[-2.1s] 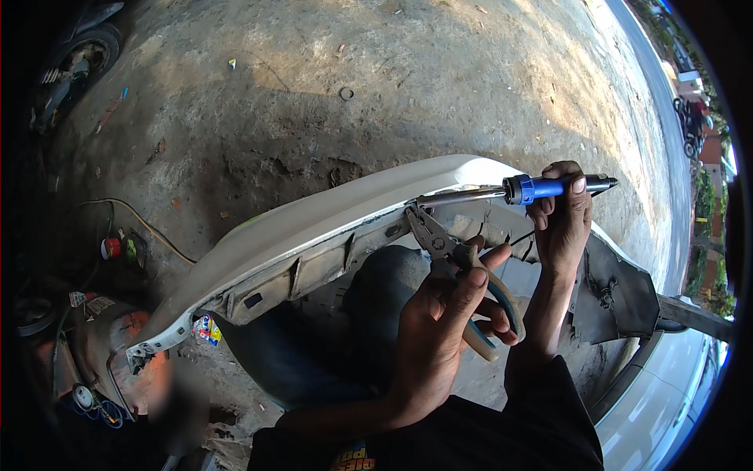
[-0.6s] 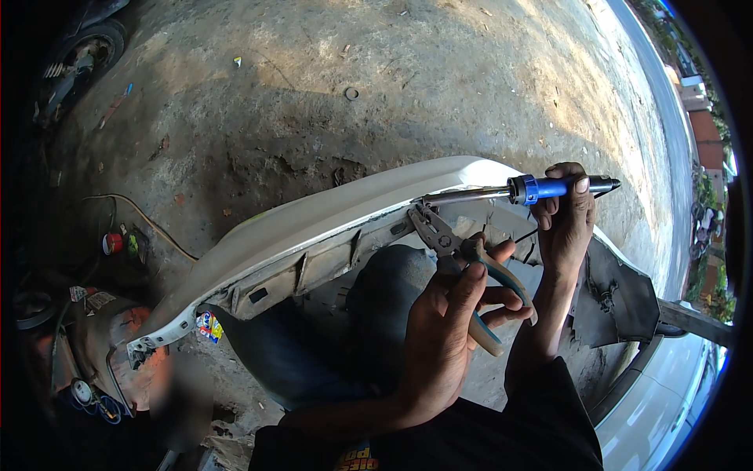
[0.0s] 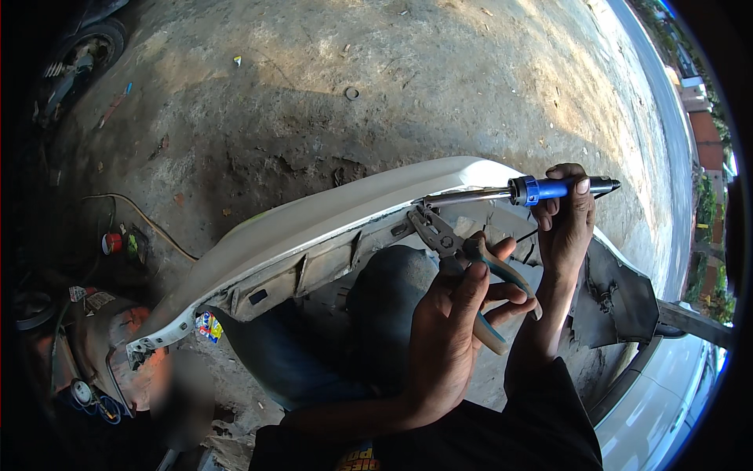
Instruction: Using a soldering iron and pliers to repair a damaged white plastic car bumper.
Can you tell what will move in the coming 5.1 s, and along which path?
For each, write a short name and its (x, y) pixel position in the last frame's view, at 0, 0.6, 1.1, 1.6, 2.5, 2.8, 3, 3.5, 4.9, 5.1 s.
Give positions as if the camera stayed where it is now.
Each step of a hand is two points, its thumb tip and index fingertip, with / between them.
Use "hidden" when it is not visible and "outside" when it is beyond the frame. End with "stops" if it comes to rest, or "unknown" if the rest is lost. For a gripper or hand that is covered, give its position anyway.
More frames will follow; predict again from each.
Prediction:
blue soldering iron: (526, 191) (526, 191) (526, 192) (528, 193) (534, 178) (532, 179) (532, 181) (530, 180) (574, 211) (564, 269)
pliers with teal and tan handles: (461, 259) (461, 259) (461, 259) (460, 258) (460, 261) (459, 261) (460, 261) (460, 262) (444, 310) (417, 382)
left hand: (480, 271)/(499, 243) (480, 270)/(498, 245) (479, 270)/(496, 245) (477, 269)/(494, 243) (476, 274)/(493, 243) (477, 274)/(493, 244) (476, 273)/(493, 244) (478, 274)/(496, 245) (453, 324)/(471, 305) (423, 398)/(419, 377)
right hand: (586, 177)/(550, 172) (586, 176)/(549, 171) (586, 177)/(550, 171) (586, 176)/(550, 175) (594, 162)/(559, 150) (591, 161)/(558, 150) (591, 164)/(558, 152) (589, 160)/(557, 150) (613, 219)/(589, 211) (588, 281)/(574, 286)

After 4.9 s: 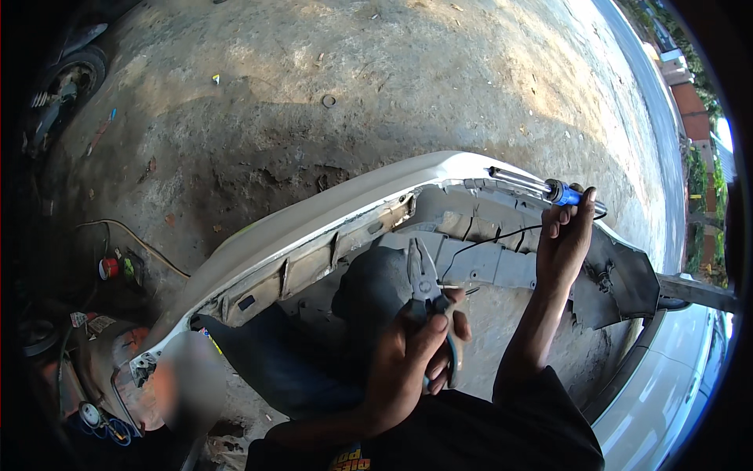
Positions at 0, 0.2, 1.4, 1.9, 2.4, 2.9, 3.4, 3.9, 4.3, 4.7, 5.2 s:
blue soldering iron: (555, 192) (557, 252) (462, 345) stops
pliers with teal and tan handles: (428, 301) (415, 377) (411, 408) stops
white plastic car bumper: (426, 179) (426, 179) (426, 179) (426, 179) (426, 179) (426, 179) (426, 179) (426, 179) (316, 219) (320, 215) (323, 213)
left hand: (437, 314)/(457, 294) (422, 393)/(417, 373) (353, 352)/(352, 349) (337, 337)/(335, 333) (341, 328)/(339, 326) (346, 338)/(349, 339) (325, 337)/(338, 364) (302, 323)/(332, 357) (292, 306)/(303, 292) (294, 300)/(298, 256) (291, 309)/(300, 264)
right hand: (595, 195)/(570, 190) (580, 261)/(566, 268) (493, 285)/(490, 283) (398, 217)/(407, 200) (401, 224)/(412, 212) (347, 331)/(358, 303) (359, 346)/(357, 324) (329, 320)/(321, 304) (314, 253)/(308, 232) stops

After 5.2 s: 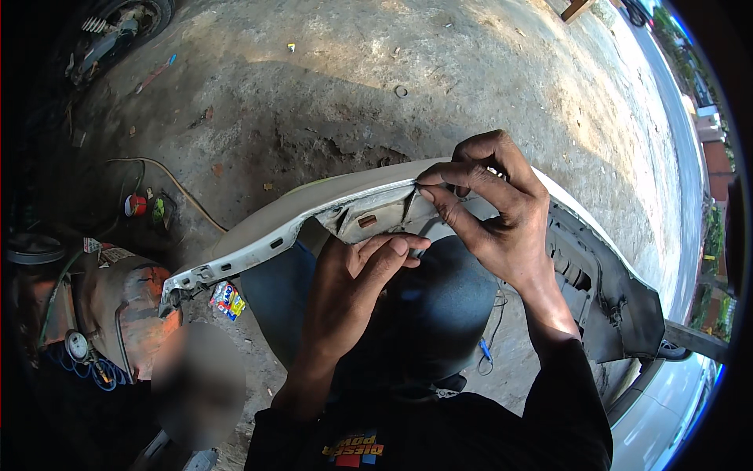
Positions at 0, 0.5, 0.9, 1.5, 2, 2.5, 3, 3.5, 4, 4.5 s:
blue soldering iron: (485, 349) (485, 349) (485, 349) (477, 345) (546, 333) (570, 190) (536, 193) (525, 191) (539, 202) (542, 202)
pliers with teal and tan handles: (444, 392) (444, 392) (444, 392) (436, 389) (421, 386) hidden hidden hidden hidden hidden
white plastic car bumper: (406, 181) (405, 180) (486, 171) (486, 171) (486, 171) (458, 174) (458, 173) (454, 175) (463, 172) (466, 171)
left hand: (402, 241)/(404, 208) (401, 243)/(413, 220) (407, 296)/(419, 281) (414, 398)/(414, 384) (408, 397)/(398, 388) (363, 251)/(372, 234) (349, 232)/(373, 228) (354, 240)/(374, 232) (361, 247)/(362, 246) (420, 263)/(399, 208)
right hand: (434, 196)/(433, 175) (438, 201)/(432, 181) (587, 254)/(574, 247) (489, 346)/(475, 355) (552, 332)/(544, 334) (599, 203)/(578, 181) (572, 210)/(560, 191) (569, 207)/(556, 190) (571, 219)/(563, 205) (576, 219)/(564, 204)

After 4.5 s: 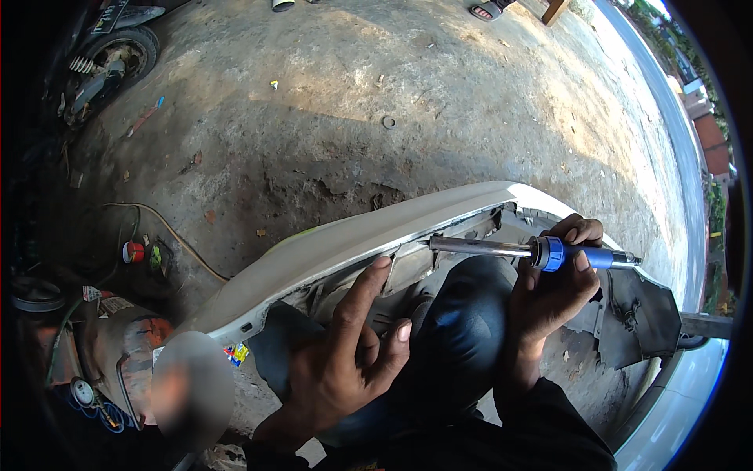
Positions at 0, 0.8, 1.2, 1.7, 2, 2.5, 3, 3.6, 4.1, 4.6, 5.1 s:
left hand: (408, 326)/(379, 271) (403, 320)/(377, 267) (400, 315)/(375, 267) (396, 313)/(377, 265) (390, 313)/(374, 268) (385, 312)/(370, 275) (367, 373)/(361, 351) (375, 315)/(357, 281) (381, 304)/(370, 275) stops

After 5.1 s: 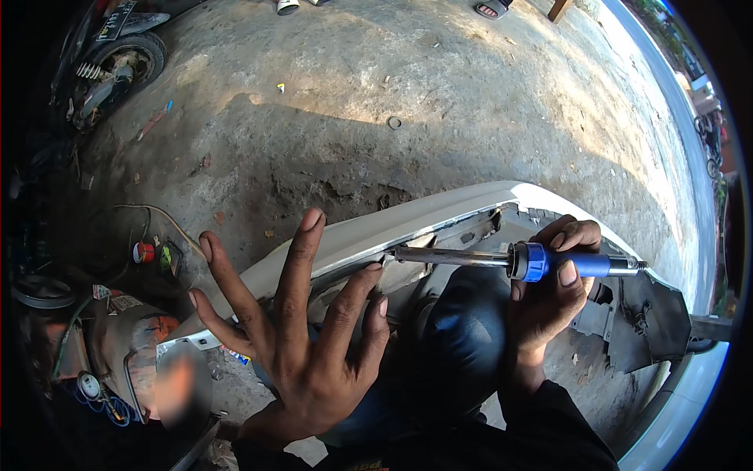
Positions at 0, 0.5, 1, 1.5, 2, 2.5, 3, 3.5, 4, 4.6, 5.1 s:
blue soldering iron: (526, 261) (527, 262) (527, 266) (526, 281) (526, 289) (527, 293) (526, 299) stops
left hand: (368, 307)/(365, 277) (367, 306)/(366, 278) (372, 307)/(369, 280) (370, 306)/(366, 283) (387, 308)/(340, 258) (398, 309)/(342, 260) (394, 304)/(347, 257) (396, 304)/(347, 257) (394, 303)/(347, 257) (394, 302)/(347, 256) (401, 308)/(340, 259)
right hand: (570, 263)/(563, 240) (571, 263)/(562, 238) (572, 269)/(565, 243) (571, 296)/(568, 261) (563, 318)/(569, 274) (563, 319)/(571, 276) (556, 330)/(567, 282) (554, 331)/(570, 284) stops

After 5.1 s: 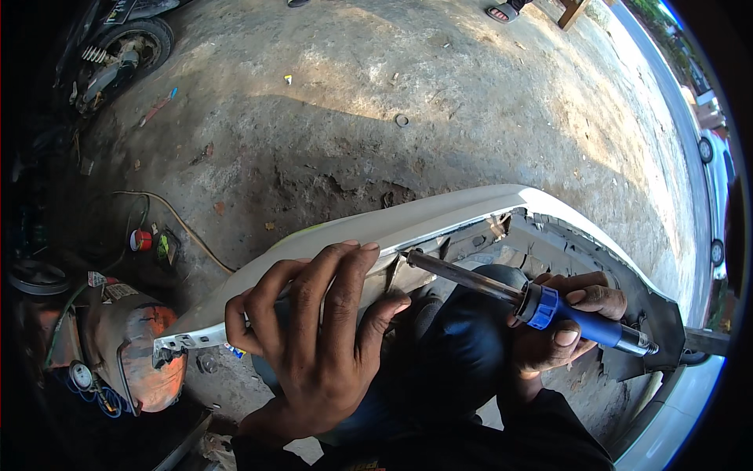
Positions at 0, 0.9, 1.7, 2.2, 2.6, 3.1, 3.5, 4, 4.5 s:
blue soldering iron: (535, 306) (537, 308) (534, 307) (537, 311) (537, 312) (540, 294) (542, 278) (541, 281) (540, 287)
right hand: (562, 336)/(577, 296) (566, 343)/(582, 298) (565, 343)/(579, 298) (562, 352)/(578, 303) (558, 350)/(578, 304) (569, 322)/(583, 280) (577, 299)/(578, 262) (578, 305)/(581, 266) (581, 312)/(579, 269)

